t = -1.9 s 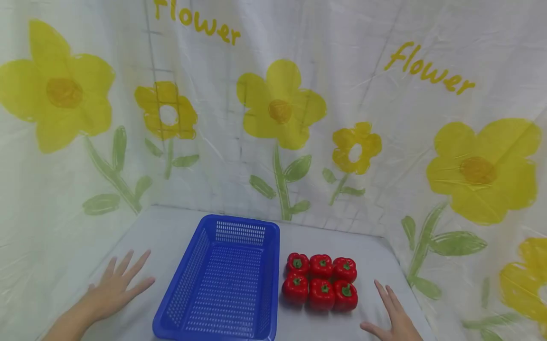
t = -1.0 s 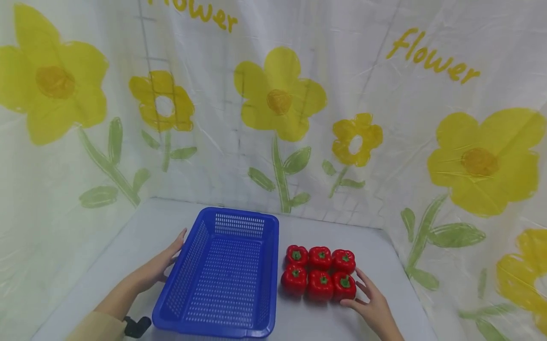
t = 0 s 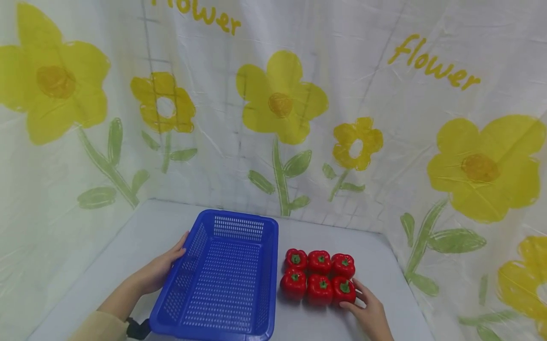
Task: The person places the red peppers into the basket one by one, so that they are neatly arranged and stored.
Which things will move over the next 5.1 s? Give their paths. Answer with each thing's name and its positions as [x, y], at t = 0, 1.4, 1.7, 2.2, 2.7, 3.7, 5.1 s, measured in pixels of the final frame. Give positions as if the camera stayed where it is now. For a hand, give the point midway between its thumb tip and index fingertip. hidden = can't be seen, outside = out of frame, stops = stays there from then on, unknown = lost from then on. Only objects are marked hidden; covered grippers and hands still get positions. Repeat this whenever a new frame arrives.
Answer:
red bell pepper: [344, 290] [351, 284] [350, 282] [348, 278] [345, 274] [336, 267] [317, 253]
right hand: [342, 290] [351, 283] [350, 279] [348, 275] [345, 271] [334, 265] [318, 252]

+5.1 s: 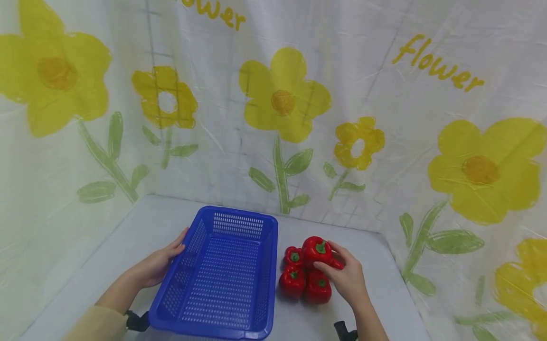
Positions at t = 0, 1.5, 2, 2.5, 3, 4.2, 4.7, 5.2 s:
red bell pepper: [317, 252] [301, 240] [293, 236] [283, 233] [275, 230] [264, 224] [258, 222] [252, 219]
right hand: [317, 251] [302, 239] [294, 235] [282, 231] [276, 228] [263, 221] [257, 219] [252, 216]

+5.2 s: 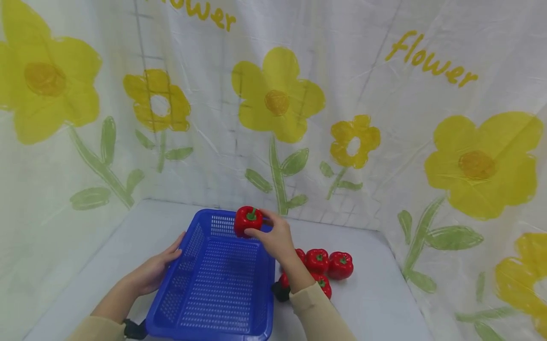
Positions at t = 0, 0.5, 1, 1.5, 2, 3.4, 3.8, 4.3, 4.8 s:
red bell pepper: [249, 222] [242, 218] [233, 213] [227, 215] [223, 216] [214, 223] [214, 223] [212, 225] [212, 230]
right hand: [248, 218] [242, 215] [233, 210] [228, 211] [221, 213] [213, 220] [212, 221] [210, 223] [210, 229]

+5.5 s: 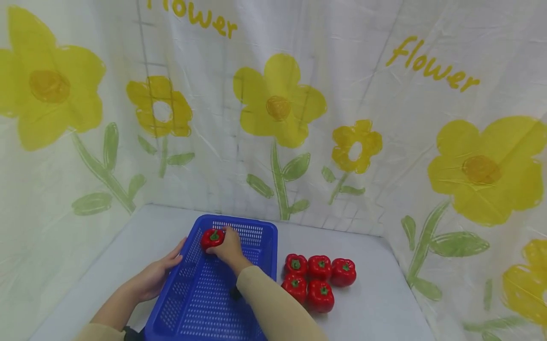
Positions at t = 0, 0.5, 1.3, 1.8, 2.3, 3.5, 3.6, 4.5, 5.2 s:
right hand: [211, 238] [211, 233] [210, 217] [210, 212] [213, 211] [231, 218] [232, 219] [248, 227] [254, 237]

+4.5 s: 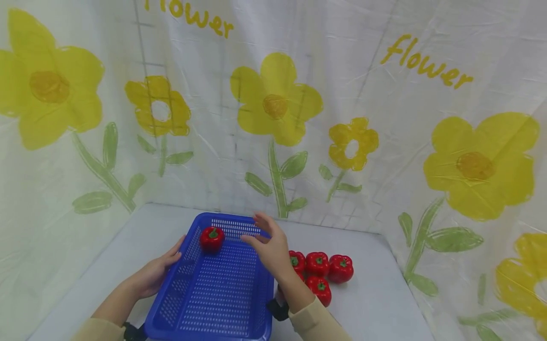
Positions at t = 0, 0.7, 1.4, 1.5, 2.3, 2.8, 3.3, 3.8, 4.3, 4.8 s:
right hand: [245, 224] [251, 233] [263, 239] [264, 239] [275, 244] [284, 247] [291, 250] [300, 254] [309, 260] [317, 267]

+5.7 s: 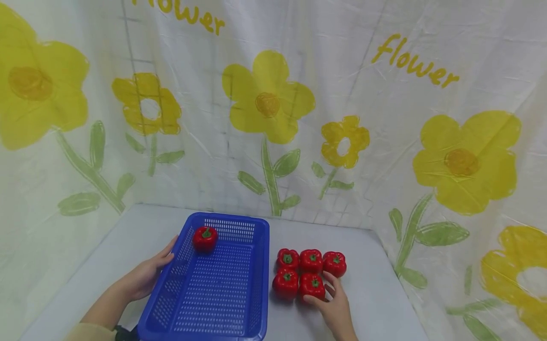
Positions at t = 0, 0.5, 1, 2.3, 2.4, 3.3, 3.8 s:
red bell pepper: [312, 287] [310, 286] [312, 287] [310, 275] [309, 272] [304, 257] [296, 248]
right hand: [311, 280] [309, 282] [312, 283] [315, 267] [315, 265] [307, 254] [301, 248]

